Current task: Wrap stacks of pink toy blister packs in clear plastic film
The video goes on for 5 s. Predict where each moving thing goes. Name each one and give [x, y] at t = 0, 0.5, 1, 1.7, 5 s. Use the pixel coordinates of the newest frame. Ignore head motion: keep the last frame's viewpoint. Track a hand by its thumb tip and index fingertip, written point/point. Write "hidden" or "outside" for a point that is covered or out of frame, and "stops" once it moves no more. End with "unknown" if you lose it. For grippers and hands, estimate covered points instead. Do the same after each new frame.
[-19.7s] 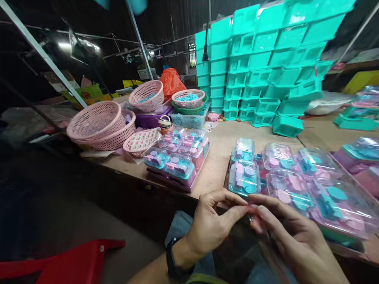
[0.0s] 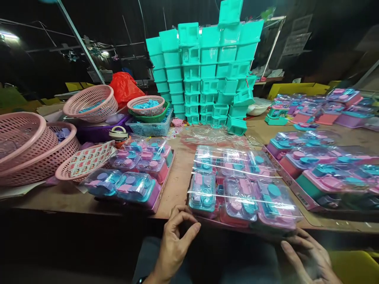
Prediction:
clear plastic film: [240, 174] [241, 178] [239, 177] [229, 177] [236, 181]
left hand: [198, 223]/[195, 227] [200, 231]/[196, 239] [202, 234]/[198, 245] [202, 234]/[200, 232] [192, 264]/[196, 260]

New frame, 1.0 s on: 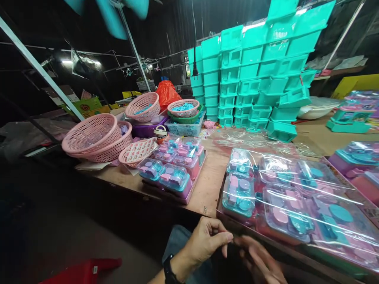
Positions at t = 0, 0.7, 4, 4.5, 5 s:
clear plastic film: [284, 185] [273, 182] [284, 187] [281, 187] [278, 184]
left hand: [237, 232]/[229, 242] [237, 232]/[234, 230] [229, 253]/[231, 253] [224, 229]/[224, 235] [226, 221]/[227, 224]
right hand: [253, 244]/[243, 233] [235, 239]/[235, 245] unknown

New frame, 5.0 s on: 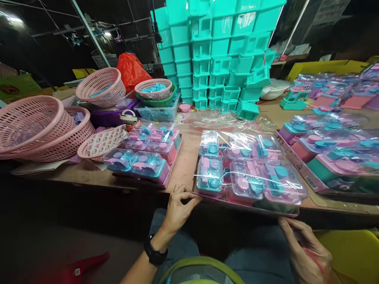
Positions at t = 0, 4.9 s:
clear plastic film: [243, 158] [236, 140]
tray of pink and teal toy packs: [246, 174] [238, 172]
left hand: [201, 197]/[202, 200] [198, 184]/[195, 165]
right hand: [287, 247]/[286, 235] [280, 181]/[265, 174]

